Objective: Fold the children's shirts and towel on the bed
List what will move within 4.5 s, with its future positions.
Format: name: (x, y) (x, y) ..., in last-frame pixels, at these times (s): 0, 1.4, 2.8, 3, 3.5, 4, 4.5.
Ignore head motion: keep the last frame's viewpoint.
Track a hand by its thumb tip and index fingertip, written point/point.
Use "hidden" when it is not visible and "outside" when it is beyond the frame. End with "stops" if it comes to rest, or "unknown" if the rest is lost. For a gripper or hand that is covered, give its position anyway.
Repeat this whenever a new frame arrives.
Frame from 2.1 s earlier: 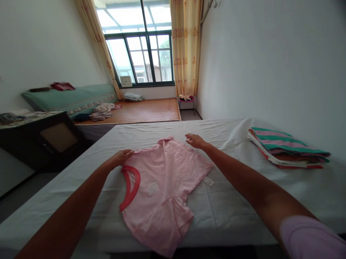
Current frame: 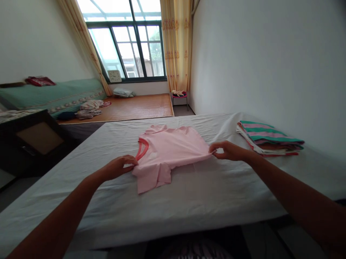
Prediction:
pink shirt with red collar: (170, 151) (171, 147) (174, 146) (173, 146) (173, 146) (165, 149) (160, 153)
left hand: (136, 168)/(138, 168) (137, 164)/(140, 164) (160, 148)/(161, 147) (162, 150)/(165, 148) (166, 158)/(168, 148) (154, 147)/(158, 144) (149, 148)/(152, 139)
right hand: (214, 156)/(209, 155) (207, 150)/(205, 149) (196, 150)/(192, 144) (194, 150)/(190, 143) (195, 143)/(195, 138) (165, 132)/(168, 127) (164, 144)/(159, 138)

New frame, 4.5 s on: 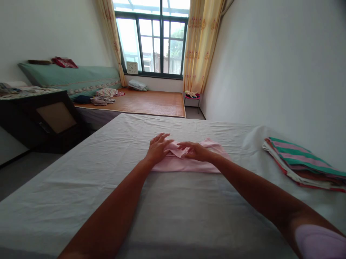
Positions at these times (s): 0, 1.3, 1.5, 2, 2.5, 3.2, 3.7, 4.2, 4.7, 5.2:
pink shirt with red collar: (187, 160) (197, 159) (197, 158) (194, 157) (200, 156) (174, 158) (173, 158) (179, 157) stops
left hand: (168, 149)/(173, 141) (166, 160)/(166, 160) (167, 156)/(165, 159) (161, 144)/(162, 142) (184, 159)/(190, 153) (164, 136)/(167, 142) (161, 149)/(163, 140) (174, 153)/(173, 147) (171, 150)/(168, 144) (170, 147)/(170, 145)
right hand: (186, 148)/(180, 141) (232, 159)/(224, 153) (238, 155)/(231, 155) (227, 144)/(226, 145) (226, 152)/(226, 154) (170, 140)/(172, 134) (178, 143)/(174, 141) (181, 152)/(179, 145) (190, 149)/(193, 142) (186, 149)/(188, 151)

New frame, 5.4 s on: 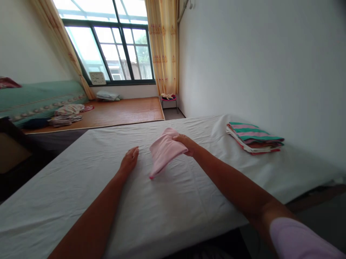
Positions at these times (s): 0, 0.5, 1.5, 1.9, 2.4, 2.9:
pink shirt with red collar: (165, 151) (229, 103) (247, 125) (249, 130) stops
left hand: (138, 150)/(139, 148) (140, 152)/(140, 150) (144, 154)/(143, 152) stops
right hand: (171, 141)/(169, 142) (236, 109)/(236, 107) (249, 130)/(249, 126) (265, 133)/(262, 132) (268, 134)/(266, 138) (263, 133)/(263, 139)

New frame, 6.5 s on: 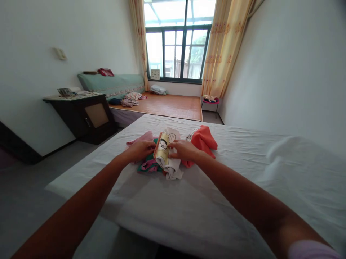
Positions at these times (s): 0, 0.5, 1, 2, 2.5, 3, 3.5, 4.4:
green and pink striped shirt: (149, 164) (149, 164) (149, 164) (149, 164) (161, 159) (160, 158) (156, 132) (154, 143)
rust orange garment: (157, 146) (160, 152) (177, 153) (160, 114) (129, 150) stops
white shirt with yellow cartoon print: (168, 152) (179, 145) (198, 153) (200, 154) (185, 141) (181, 149) (177, 148) (177, 148)
red shirt with lettering: (201, 142) (201, 142) (201, 142) (201, 142) (201, 142) (201, 142) (210, 153) (215, 133)
left hand: (156, 151)/(157, 151) (160, 150)/(161, 148) (176, 154)/(179, 150) (134, 91)/(135, 90) (164, 149)/(164, 148) (162, 142)/(161, 143) (152, 92)/(151, 93) (193, 138)/(192, 133)
right hand: (169, 154)/(168, 148) (189, 126)/(188, 126) (203, 133)/(201, 132) (203, 135)/(204, 134) (196, 117)/(195, 113) (198, 137)/(194, 135) (200, 143)/(197, 142) (225, 94)/(221, 98)

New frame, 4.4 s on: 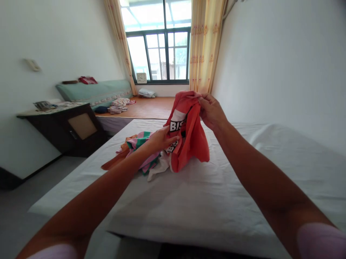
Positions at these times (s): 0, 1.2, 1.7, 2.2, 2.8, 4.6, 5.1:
pink shirt with red collar: (126, 151) (126, 151) (126, 151) (126, 151) (126, 151) (126, 151) (139, 140)
green and pink striped shirt: (142, 147) (133, 167) (123, 138) (124, 141) (125, 144) stops
rust orange garment: (116, 158) (117, 163) (137, 149) (155, 135) (158, 134) (228, 149) (229, 151)
white shirt with yellow cartoon print: (159, 166) (174, 139) (161, 114) hidden hidden (160, 130) (160, 130)
red shirt with lettering: (187, 131) (158, 151) (143, 123) (161, 152) (163, 159) (135, 158) (135, 158)
left hand: (178, 138)/(177, 133) (139, 146)/(136, 137) (139, 116)/(140, 102) (143, 147)/(147, 146) (152, 142)/(151, 142) (154, 148)/(155, 149) unknown
right hand: (199, 95)/(198, 98) (167, 153)/(169, 137) (152, 120)/(150, 115) (189, 133)/(188, 131) (173, 167)/(170, 166) (235, 140)/(232, 138) (234, 142)/(232, 140)

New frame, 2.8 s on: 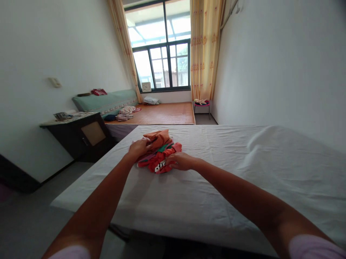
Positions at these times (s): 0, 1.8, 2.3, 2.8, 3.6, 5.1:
pink shirt with red collar: hidden (123, 139) (136, 139) (146, 140) stops
rust orange garment: (157, 138) (225, 151) (226, 152) (224, 151) hidden (230, 152)
red shirt with lettering: (161, 160) (137, 159) stops
left hand: (152, 145)/(151, 145) (154, 150)/(155, 151) unknown
right hand: (170, 167)/(167, 166) (231, 142)/(228, 140) stops

